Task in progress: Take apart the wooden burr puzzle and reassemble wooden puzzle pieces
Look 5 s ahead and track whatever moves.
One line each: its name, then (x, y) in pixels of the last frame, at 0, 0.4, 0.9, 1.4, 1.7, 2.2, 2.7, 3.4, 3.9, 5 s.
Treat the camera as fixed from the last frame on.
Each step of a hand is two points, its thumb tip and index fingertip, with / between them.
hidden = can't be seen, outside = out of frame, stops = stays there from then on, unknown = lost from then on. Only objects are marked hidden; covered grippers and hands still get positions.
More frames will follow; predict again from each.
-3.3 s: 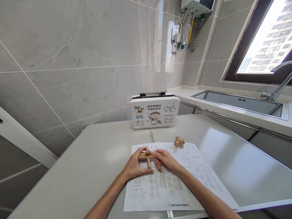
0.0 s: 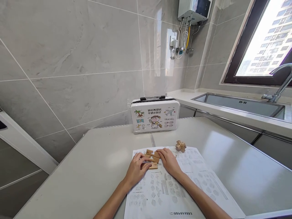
dark wooden cross puzzle (three slats): (153, 159) (151, 164) (139, 155) (141, 152) stops
light wooden burr puzzle (small notched blocks): (181, 146) (181, 146) (181, 146) (181, 146) (181, 146) (181, 144) (159, 145) (149, 157) (150, 160) (152, 158)
left hand: (151, 164)/(153, 161) (155, 175)/(152, 156) (144, 159)/(138, 149) (149, 165)/(147, 169) (149, 165)/(147, 170) (149, 166)/(147, 170) (151, 164)/(149, 163) (152, 165)/(147, 150) (154, 168)/(150, 154) (154, 167)/(150, 151)
right hand: (160, 152)/(156, 152) (158, 155)/(153, 153) (159, 154)/(157, 155) (170, 141)/(168, 145) (177, 142)/(176, 144) (178, 141)/(176, 145) (158, 151)/(159, 155) (156, 154)/(155, 157) (154, 159)/(153, 164) (157, 154)/(158, 163)

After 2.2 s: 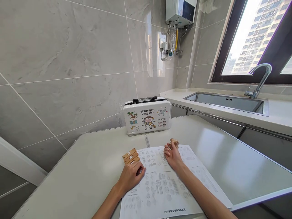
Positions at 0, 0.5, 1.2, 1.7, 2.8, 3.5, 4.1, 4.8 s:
light wooden burr puzzle (small notched blocks): (173, 144) (152, 147) (143, 159) (143, 162) (145, 160) (143, 161) (144, 165) (145, 160)
left hand: (144, 169)/(142, 172) (145, 166)/(143, 165) (147, 167)/(141, 152) (148, 170)/(144, 156) (148, 169)/(144, 153) (147, 167)/(144, 158) (148, 170)/(144, 164) (145, 171)/(144, 157)
right hand: (171, 141)/(170, 145) (152, 152)/(153, 156) (150, 156)/(149, 159) (147, 161)/(147, 166) (151, 156)/(153, 164) (149, 157)/(148, 162) (147, 162)/(145, 162) (153, 150)/(152, 155)

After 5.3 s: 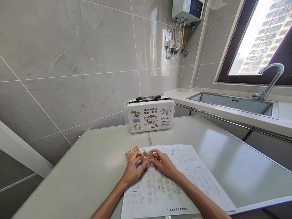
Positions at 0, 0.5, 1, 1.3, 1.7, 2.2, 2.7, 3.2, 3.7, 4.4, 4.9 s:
light wooden burr puzzle (small notched blocks): (147, 156) (147, 157) (144, 161) (144, 162) (143, 163) (140, 167) (136, 167) stops
left hand: (147, 162)/(146, 165) (147, 162)/(146, 166) (140, 159)/(138, 163) (142, 164)/(140, 167) (141, 166)/(139, 171) (136, 157)/(137, 159) (122, 149)/(124, 155) (123, 149)/(125, 155) (124, 149)/(125, 155) (126, 150)/(126, 154) (126, 150)/(126, 153)
right hand: (149, 160)/(149, 155) (151, 163)/(149, 153) (150, 163)/(151, 161) (150, 167)/(151, 164) (150, 167)/(151, 166) (149, 170)/(146, 168) (153, 160)/(153, 163) stops

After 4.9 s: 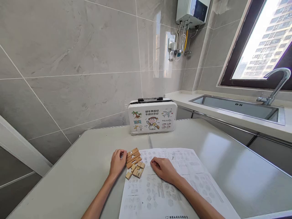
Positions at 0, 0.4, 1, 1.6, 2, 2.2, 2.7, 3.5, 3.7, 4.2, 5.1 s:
dark wooden cross puzzle (three slats): (133, 157) (137, 155) (144, 152) (149, 151) (147, 150) (147, 149) (152, 139) (177, 149) (178, 148) (178, 149) (169, 154)
left hand: (126, 151)/(126, 154) (132, 157)/(131, 154) (134, 161)/(130, 157) (133, 156)/(132, 156) (133, 155)/(132, 154) (132, 154)/(132, 153) (137, 144)/(134, 146) (141, 145)/(139, 145) (136, 149)/(132, 150) (132, 148)/(127, 151) (154, 158)/(152, 157)
right hand: (153, 163)/(152, 167) (153, 163)/(152, 167) (152, 163)/(151, 167) (152, 163)/(151, 166) (152, 162)/(151, 166) (152, 162)/(151, 166) (151, 157)/(150, 160) (161, 144)/(158, 147) (162, 144)/(158, 147) (161, 146)/(158, 148) (162, 146)/(154, 148)

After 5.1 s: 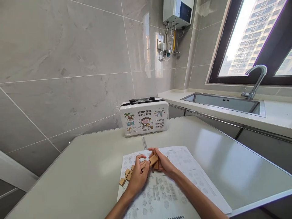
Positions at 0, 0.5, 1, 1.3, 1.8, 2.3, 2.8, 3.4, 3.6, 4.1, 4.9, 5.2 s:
dark wooden cross puzzle (three slats): (154, 161) (153, 163) (153, 165) (152, 166) (152, 166) (149, 156) (149, 159) (149, 160) (150, 161) (150, 161) (149, 159) (152, 160)
left hand: (149, 161)/(146, 160) (148, 163)/(146, 160) (148, 167)/(148, 162) (149, 168)/(148, 163) (149, 169)/(149, 163) (144, 160)/(147, 158) (143, 161)/(146, 163) (144, 162)/(146, 165) (145, 162)/(147, 166) (144, 162)/(146, 167) (148, 162)/(149, 163) (149, 164)/(151, 164)
right hand: (156, 147)/(148, 150) (157, 149)/(149, 150) (155, 152)/(149, 151) (154, 153)/(149, 152) (154, 154)/(147, 153) (155, 149)/(149, 150) (152, 155)/(146, 150) (152, 157)/(146, 151) (152, 158)/(145, 152) (151, 159)/(145, 153) (159, 149)/(160, 147) (161, 146)/(160, 144)

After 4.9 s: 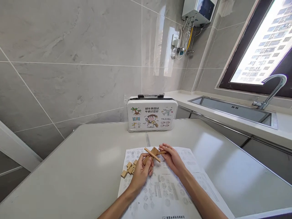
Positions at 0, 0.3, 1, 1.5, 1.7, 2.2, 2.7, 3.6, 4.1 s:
dark wooden cross puzzle (three slats): (153, 155) (155, 156) (156, 148) (151, 151) (151, 151) (151, 153) (150, 153) (168, 143) (180, 144)
left hand: (152, 157)/(152, 159) (153, 159)/(154, 160) (151, 159)/(155, 157) (152, 161)/(155, 161) (152, 162)/(155, 163) (151, 161)/(152, 163) (149, 160)/(148, 159) (153, 165)/(149, 156) (154, 167)/(151, 158)
right hand: (163, 147)/(164, 145) (166, 143)/(164, 142) (161, 147)/(158, 145) (157, 153)/(160, 153) (156, 154)/(160, 155) (154, 155)/(158, 158) (153, 158)/(156, 160) (169, 144)/(172, 147) (178, 145)/(182, 146)

